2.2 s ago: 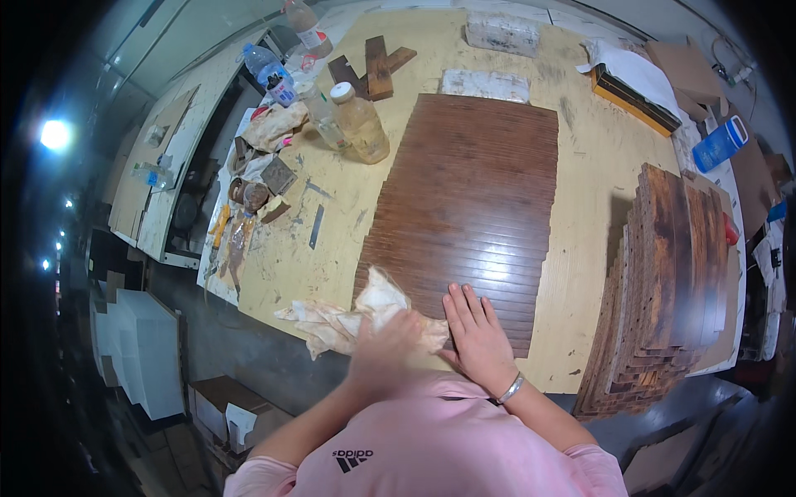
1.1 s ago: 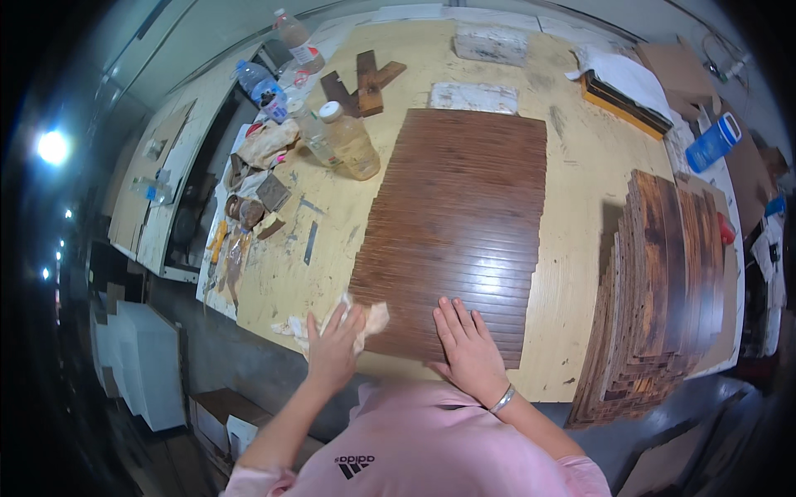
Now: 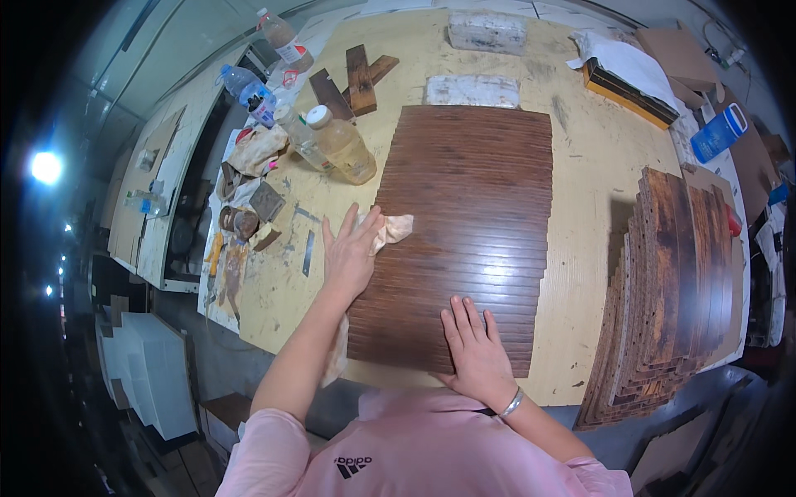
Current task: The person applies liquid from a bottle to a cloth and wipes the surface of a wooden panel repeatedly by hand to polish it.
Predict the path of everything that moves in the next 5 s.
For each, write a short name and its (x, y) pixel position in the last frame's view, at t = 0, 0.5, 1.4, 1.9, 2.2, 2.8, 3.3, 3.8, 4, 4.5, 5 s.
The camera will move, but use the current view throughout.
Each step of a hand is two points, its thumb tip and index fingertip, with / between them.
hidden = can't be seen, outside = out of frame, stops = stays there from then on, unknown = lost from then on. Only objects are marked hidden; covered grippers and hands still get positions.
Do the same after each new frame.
stained white cloth: (371, 239) (371, 269) (386, 271) (370, 273) (383, 275) (414, 247) (415, 235) (442, 236) (443, 231) (436, 238) (444, 232)
left hand: (365, 250)/(379, 223) (387, 286)/(406, 263) (399, 300)/(425, 285) (380, 294)/(404, 274) (405, 293)/(427, 274) (440, 269)/(470, 258) (426, 267)/(451, 263) (463, 263)/(489, 260) (441, 262)/(470, 260) (443, 268)/(469, 261) (459, 258)/(487, 253)
right hand: (438, 374)/(446, 311) (441, 369)/(447, 311) (441, 364)/(446, 310) (446, 360)/(444, 311) (454, 349)/(446, 311) (441, 369)/(448, 312) (436, 368)/(444, 314) (439, 365)/(441, 315) (438, 363)/(444, 316) (508, 290)/(561, 254) (509, 267)/(538, 240)

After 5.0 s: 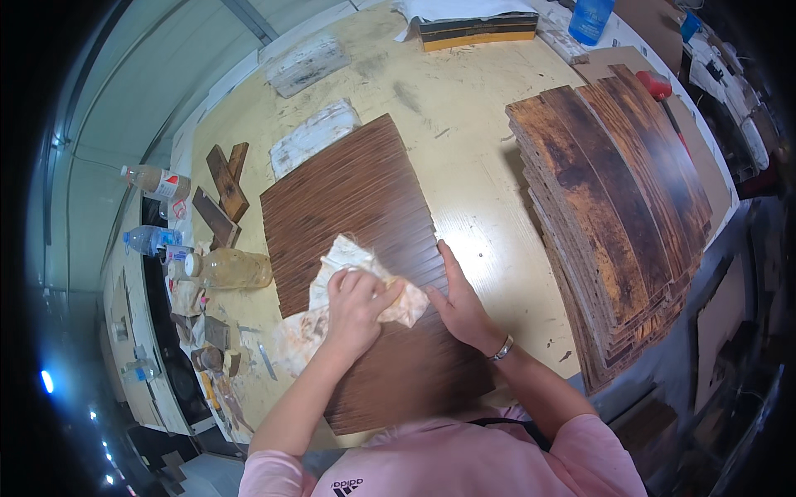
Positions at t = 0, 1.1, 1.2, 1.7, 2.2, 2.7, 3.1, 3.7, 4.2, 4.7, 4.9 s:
stained white cloth: (348, 293) (332, 289) (333, 288) (349, 310) (321, 365) (352, 383) (356, 391) (408, 374) (298, 403) (307, 404) (292, 396)
left hand: (376, 306)/(398, 288) (349, 302)/(372, 284) (352, 300)/(376, 282) (367, 347)/(390, 330) (349, 404)/(362, 390) (394, 412)/(408, 396) (404, 419)/(411, 402) (450, 405)/(470, 374) (309, 426)/(303, 407) (325, 422)/(327, 412) (283, 399)/(282, 385)

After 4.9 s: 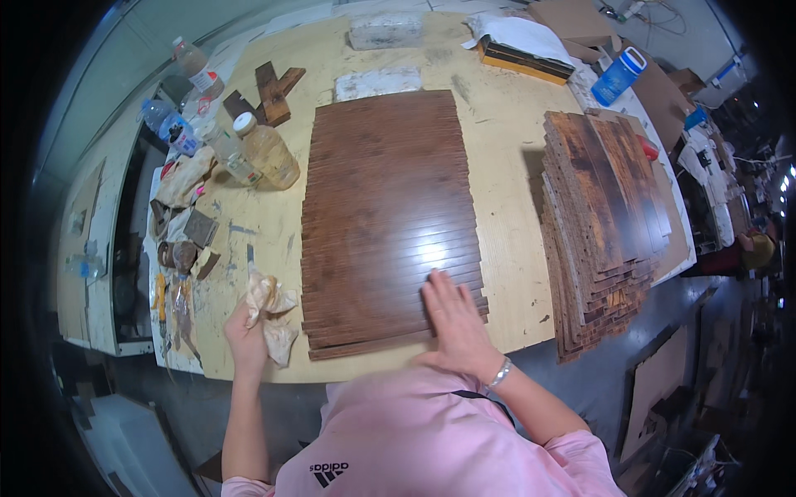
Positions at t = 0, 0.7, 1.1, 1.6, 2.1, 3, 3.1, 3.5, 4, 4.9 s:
stained white cloth: (270, 311) (333, 225) (326, 205) (311, 220) (310, 239) (303, 276) (304, 308) (305, 312) (281, 287) (266, 264)
white-capped bottle of yellowish liquid: (269, 153) (269, 153) (269, 153) (269, 153) (269, 153) (269, 153) (269, 153) (269, 153) (269, 153) (256, 182)
left hand: (259, 311)/(263, 295) (326, 260)/(341, 231) (313, 234)/(330, 202) (309, 244)/(318, 214) (311, 267)/(318, 239) (317, 301)/(324, 276) (318, 332)/(326, 306) (317, 333)/(326, 310) (263, 283)/(269, 269) (235, 263)/(247, 249)
right hand: (416, 358)/(431, 282) (369, 360)/(379, 292) (370, 356)/(376, 296) (372, 356)/(376, 290) (372, 353)/(370, 285) (370, 352)/(372, 282) (372, 352)/(374, 282) (373, 351)/(374, 282) (376, 348)/(375, 281) (279, 193)/(261, 161)

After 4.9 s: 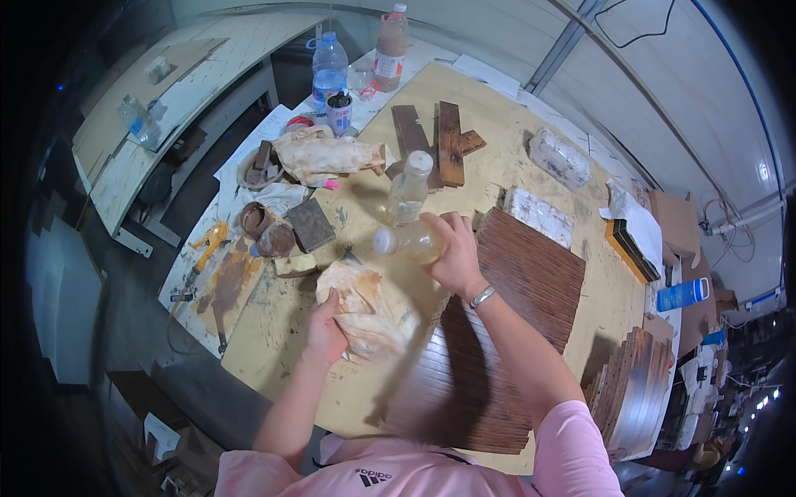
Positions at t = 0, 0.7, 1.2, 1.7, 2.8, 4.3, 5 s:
stained white cloth: (366, 311) (356, 315) (388, 334) (401, 353) (408, 323) (383, 319) (380, 335)
white-capped bottle of yellowish liquid: (417, 241) (409, 263) (453, 239) (445, 240) stops
left hand: (334, 289)/(350, 280) (325, 295)/(343, 282) (393, 352)/(396, 334) (403, 375)/(426, 356) (403, 344)/(426, 326) (396, 344)/(408, 326) (379, 361)/(395, 342)
right hand: (421, 258)/(426, 218) (423, 266)/(412, 234) (441, 278)/(472, 231) (453, 392)/(484, 348) stops

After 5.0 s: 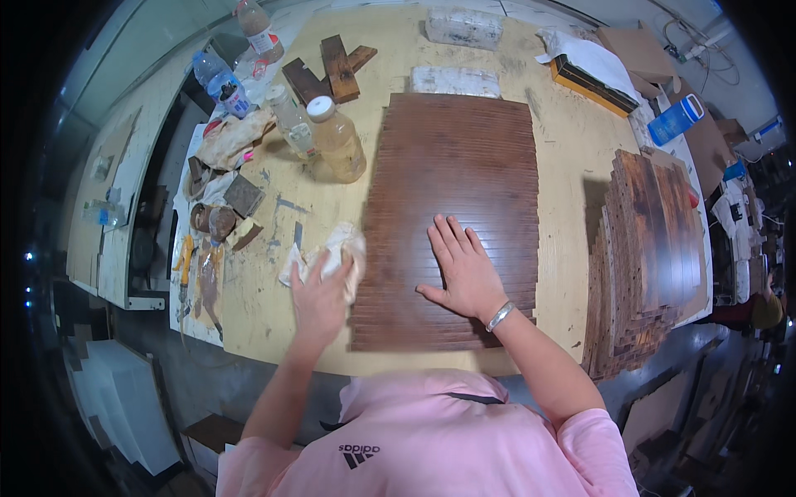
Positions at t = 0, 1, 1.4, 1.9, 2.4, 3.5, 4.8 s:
stained white cloth: (331, 258) (368, 300) (359, 289) (366, 284) (331, 334) (368, 329) (331, 315)
left hand: (341, 285)/(348, 260) (384, 320)/(379, 282) (369, 295)/(360, 266) (383, 313)/(373, 278) (320, 322)/(329, 309) (380, 352)/(371, 323) (366, 325)/(344, 300)
right hand: (424, 286)/(437, 227) (430, 353)/(427, 289) (428, 349)/(426, 286) (429, 352)/(425, 289) (483, 352)/(480, 291) stops

